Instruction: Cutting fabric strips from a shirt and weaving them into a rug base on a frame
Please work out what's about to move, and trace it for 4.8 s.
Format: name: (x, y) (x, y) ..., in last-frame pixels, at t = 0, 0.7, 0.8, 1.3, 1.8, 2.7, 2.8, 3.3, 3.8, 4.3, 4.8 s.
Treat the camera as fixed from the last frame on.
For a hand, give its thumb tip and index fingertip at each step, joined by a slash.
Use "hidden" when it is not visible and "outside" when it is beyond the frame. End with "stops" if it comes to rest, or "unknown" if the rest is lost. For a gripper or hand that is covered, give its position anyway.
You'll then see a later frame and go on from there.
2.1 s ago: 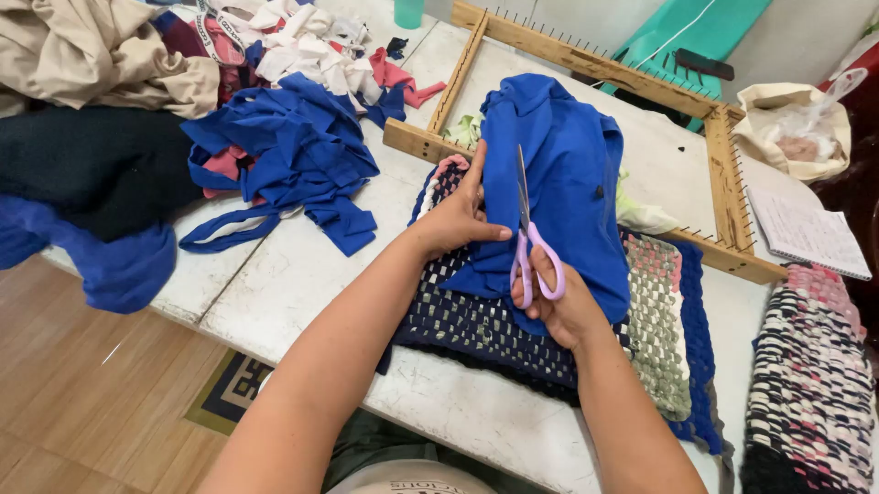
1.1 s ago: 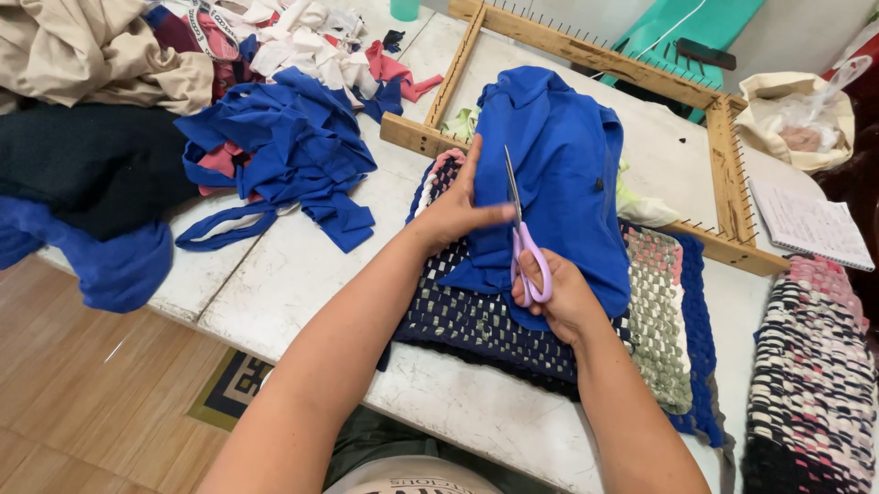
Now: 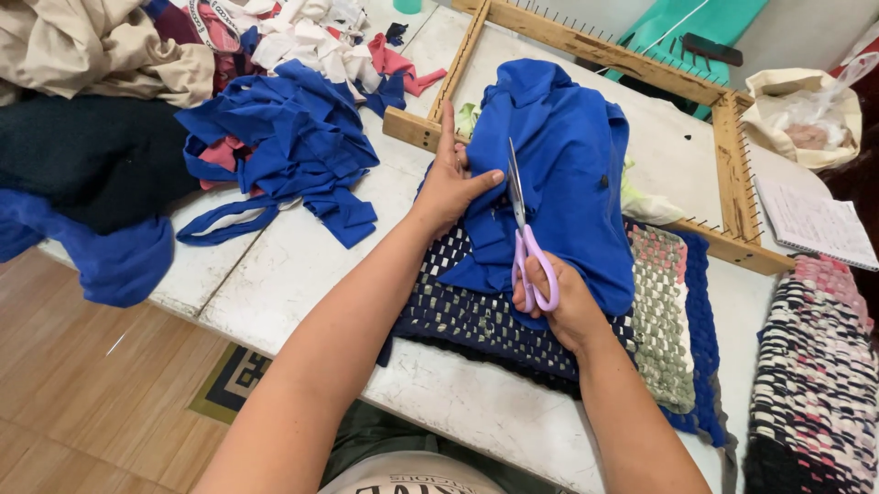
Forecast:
scissors with lilac handles: (523, 231) (524, 233) (524, 231) (533, 230) (522, 232) (693, 234) (685, 248) (624, 203) (622, 203) (596, 199) (685, 208)
royal blue shirt: (555, 184) (558, 185) (558, 185) (563, 187) (558, 185) (573, 187) (580, 189) (568, 177) (564, 191) (578, 210) (564, 210)
left hand: (507, 175)/(442, 97) (511, 192)/(457, 101) (512, 189)/(458, 100) (515, 219)/(469, 120) (483, 154)/(456, 126) (483, 180)/(487, 179) (495, 200)/(500, 196) (487, 183)/(478, 147) (499, 215)/(511, 199) (498, 284)/(523, 252) (500, 141)/(513, 165)
right hand: (529, 253)/(522, 273) (526, 254)/(523, 275) (528, 255)/(525, 274) (539, 246)/(529, 273) (525, 260)/(522, 269) (690, 280)/(713, 281) (690, 296)/(705, 299) (615, 241)/(651, 230) (602, 247)/(640, 226) (566, 256)/(593, 219) (633, 230)/(681, 222)

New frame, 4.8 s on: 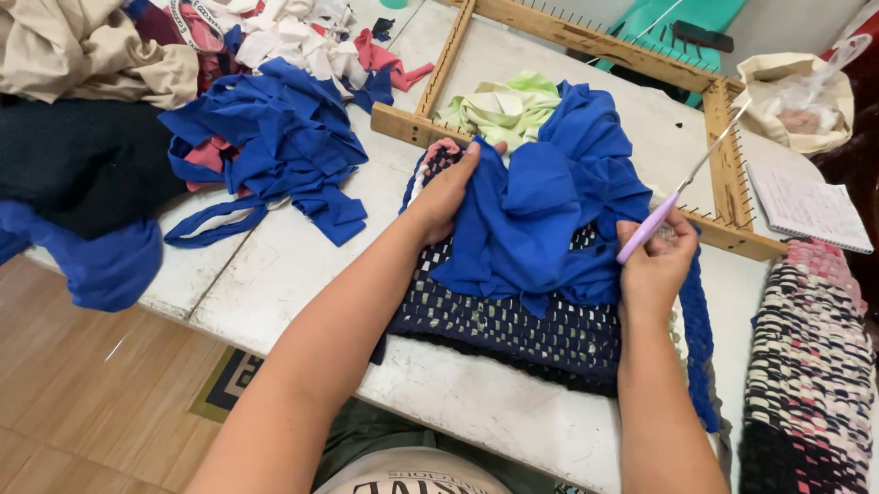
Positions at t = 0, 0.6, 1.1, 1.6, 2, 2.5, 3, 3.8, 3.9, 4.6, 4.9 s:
scissors with lilac handles: (676, 196) (591, 190) (528, 232) (525, 267) (520, 267) (527, 261) (519, 263) stops
left hand: (487, 135)/(501, 159) (471, 138)/(498, 140) (464, 138)/(477, 145) (465, 171)/(468, 146) (473, 173)/(480, 145) (496, 218)/(499, 165) (498, 225)/(504, 173) (491, 215)/(501, 191) (492, 210)/(501, 191) (501, 226)/(507, 203) (498, 233)/(509, 204)
right hand: (624, 220)/(672, 211) (566, 236)/(608, 196) (546, 267)/(535, 277) (541, 302)/(525, 310) (536, 304)/(519, 310) (539, 301)/(522, 303) (526, 307)/(509, 305) (531, 304)/(508, 306) (530, 304)/(508, 305) (531, 306)/(508, 299) (523, 310)/(511, 314)

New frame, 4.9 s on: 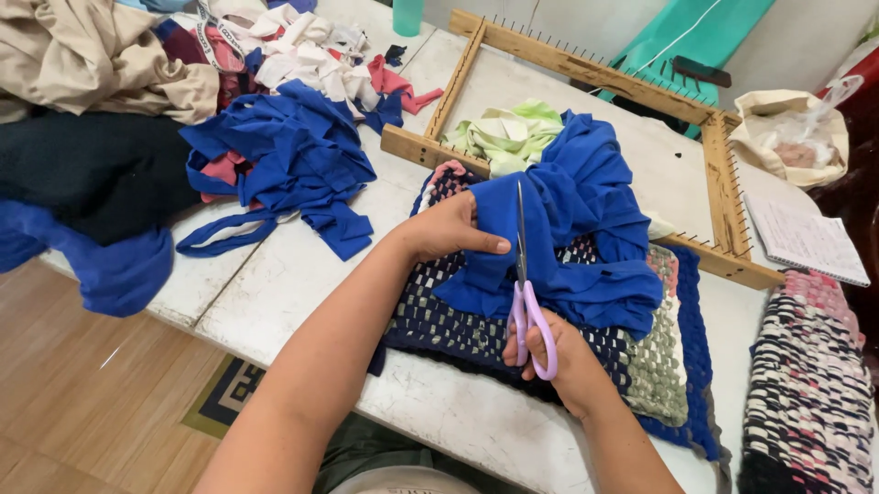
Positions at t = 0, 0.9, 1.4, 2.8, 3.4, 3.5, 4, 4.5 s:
scissors with lilac handles: (522, 283) (520, 282) (532, 278) (531, 279) (539, 277) (538, 276) (533, 279) (531, 282)
left hand: (502, 252)/(513, 224) (495, 208)/(500, 181) (513, 255)/(530, 181) (495, 177)/(497, 187) (492, 173)/(503, 178) (519, 207)/(508, 171) (515, 227)/(515, 147) (519, 225)/(509, 145)
right hand: (525, 327)/(513, 331) (523, 324)/(515, 331) (541, 315)/(514, 316) (538, 322)/(516, 318) (546, 323)/(518, 313) (549, 322)/(519, 313) (534, 325)/(518, 316) (530, 320)/(525, 323)

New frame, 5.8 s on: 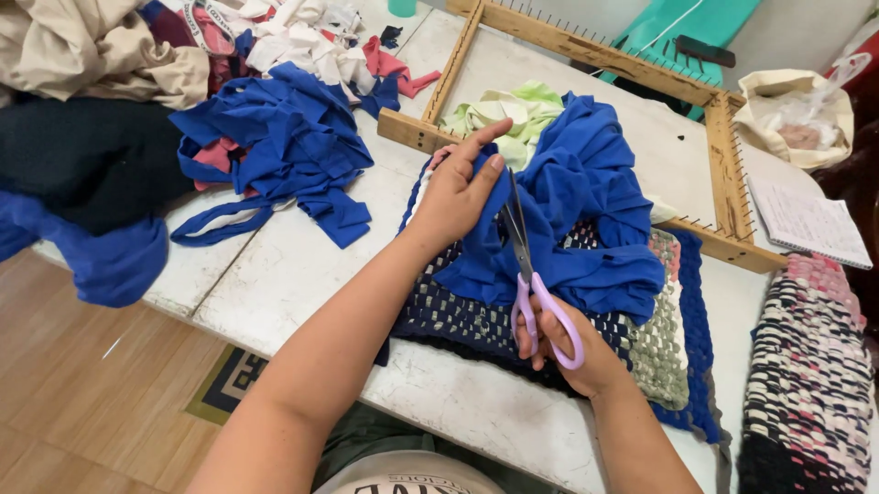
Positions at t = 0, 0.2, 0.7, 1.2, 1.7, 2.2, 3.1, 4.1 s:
scissors with lilac handles: (527, 276) (529, 277) (551, 260) (557, 257) (565, 258) (569, 256) (632, 236) (645, 234)
left hand: (501, 158)/(513, 118) (502, 164)/(505, 127) (511, 182)/(520, 151) (513, 185)/(520, 143) (530, 197)/(537, 151) (537, 204)/(547, 163) (499, 303)/(502, 283) (543, 270)/(498, 235)
right hand: (544, 306)/(520, 317) (549, 311)/(520, 318) (564, 295)/(531, 298) (566, 293)/(535, 296) (580, 302)/(537, 289) (576, 303)/(538, 290) (592, 264)/(613, 260) (612, 257)/(616, 263)

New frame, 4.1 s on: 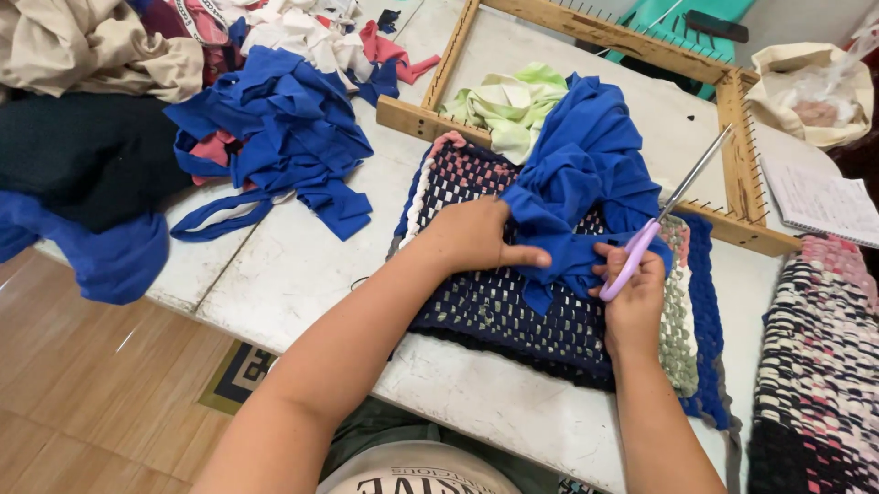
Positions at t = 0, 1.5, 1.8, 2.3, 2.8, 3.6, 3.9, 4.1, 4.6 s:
scissors with lilac handles: (655, 222) (605, 239) (612, 230) (672, 233) (703, 236) (763, 249) (646, 218) (643, 224) (744, 245)
royal blue shirt: (580, 185) (546, 182) (557, 186) (563, 202) (555, 195) (559, 197) (550, 197) (548, 194) (568, 199)
left hand: (549, 261)/(503, 226) (459, 145)/(560, 180) (536, 180)/(544, 198) (558, 204)/(549, 226) (506, 166)/(557, 209) (489, 139)/(550, 152) (462, 139)/(538, 172) (470, 141)/(547, 173) (493, 174)/(527, 191)
right hand: (620, 247)/(624, 253) (558, 282)/(581, 263) (558, 272)/(561, 250) (610, 280)/(606, 255) (635, 260)/(645, 252) (668, 241)/(694, 250) (629, 251)/(620, 258) (600, 266)/(609, 258) (646, 260)/(678, 254)

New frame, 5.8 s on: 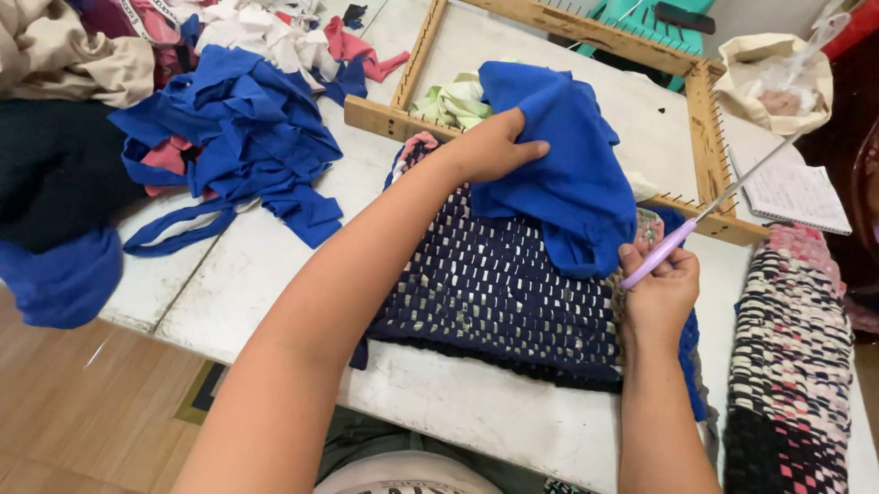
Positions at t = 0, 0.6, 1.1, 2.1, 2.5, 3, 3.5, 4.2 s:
scissors with lilac handles: (692, 224) (695, 219) (676, 211) (559, 290) (613, 333) (614, 325) (590, 314) (572, 310)
royal blue shirt: (563, 165) (538, 181) (533, 182) (525, 179) (528, 178) (520, 183) (524, 178) (516, 185)
left hand: (539, 153)/(522, 141) (530, 209)/(538, 193) (492, 194)/(502, 185) (479, 212)/(497, 190) (480, 208)/(498, 188) (465, 230)/(430, 221) (470, 321)/(467, 324) (474, 348)/(471, 325)
right hand: (627, 245)/(665, 250) (622, 237)/(658, 240) (616, 238)/(651, 239) (586, 349)/(571, 313) (655, 361)/(643, 359) (662, 352)/(637, 345) (630, 337)/(625, 342) (615, 338)/(608, 333)

